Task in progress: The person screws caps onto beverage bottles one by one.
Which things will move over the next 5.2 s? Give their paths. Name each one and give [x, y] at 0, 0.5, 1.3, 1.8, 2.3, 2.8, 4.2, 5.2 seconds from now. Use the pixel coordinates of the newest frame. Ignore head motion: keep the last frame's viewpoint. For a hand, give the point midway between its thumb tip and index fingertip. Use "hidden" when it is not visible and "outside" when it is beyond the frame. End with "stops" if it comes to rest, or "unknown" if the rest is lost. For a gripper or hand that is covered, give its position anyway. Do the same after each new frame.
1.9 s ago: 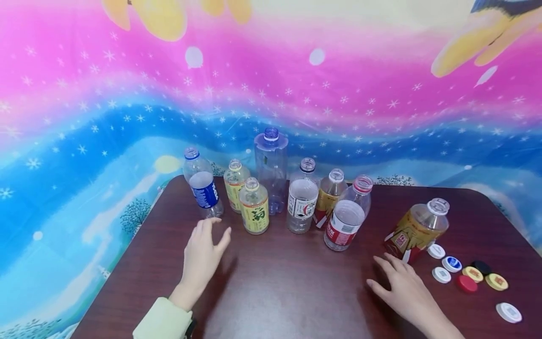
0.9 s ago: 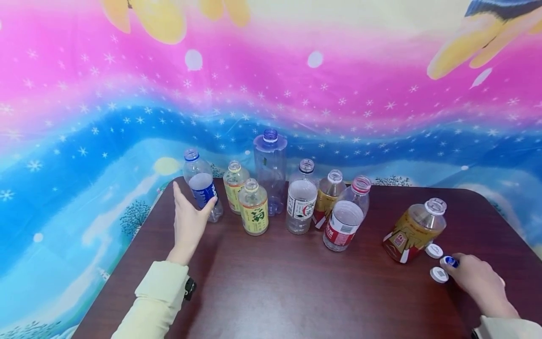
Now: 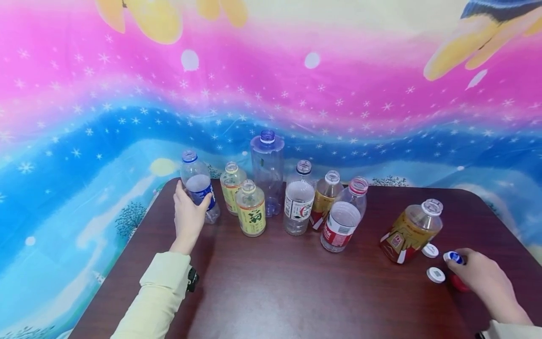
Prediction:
clear bottle with blue label: [199, 188] [195, 190] [236, 230] [294, 236] [313, 241] stops
blue and white bottle cap: [453, 258] [462, 258] [426, 228] [394, 200] [344, 199] [326, 207] [323, 210] [322, 211]
left hand: [196, 187] [197, 191] [239, 227] [297, 238] [316, 243] stops

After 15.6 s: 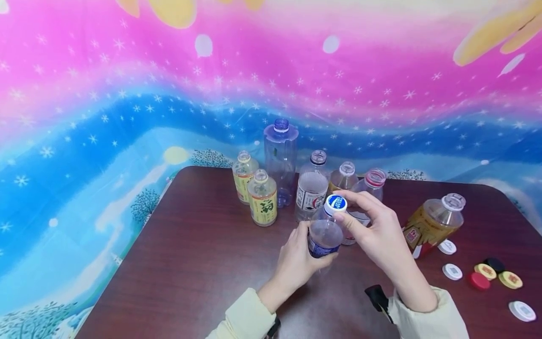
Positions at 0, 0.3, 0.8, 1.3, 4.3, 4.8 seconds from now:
clear bottle with blue label: [325, 234] [325, 234] [323, 233] [294, 230] [192, 192] [194, 193]
blue and white bottle cap: [335, 204] [335, 204] [332, 203] [297, 200] [177, 160] [177, 160]
left hand: [329, 239] [330, 238] [328, 238] [300, 235] [188, 201] [208, 207]
right hand: [337, 204] [336, 203] [333, 202] [362, 205] unknown

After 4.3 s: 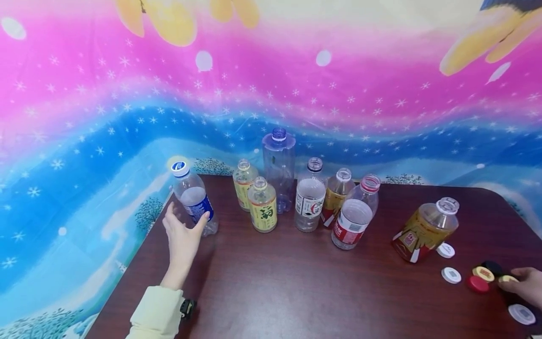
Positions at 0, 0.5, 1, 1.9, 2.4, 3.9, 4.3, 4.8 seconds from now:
small bottle with yellow label: [263, 206] [263, 206] [263, 206] [263, 207] [272, 217] [317, 257] stops
yellow cap with red logo: hidden hidden [496, 256] [467, 240] [445, 234] [325, 231] stops
left hand: [190, 208] [209, 213] [253, 201] [262, 199] [273, 209] [320, 251] stops

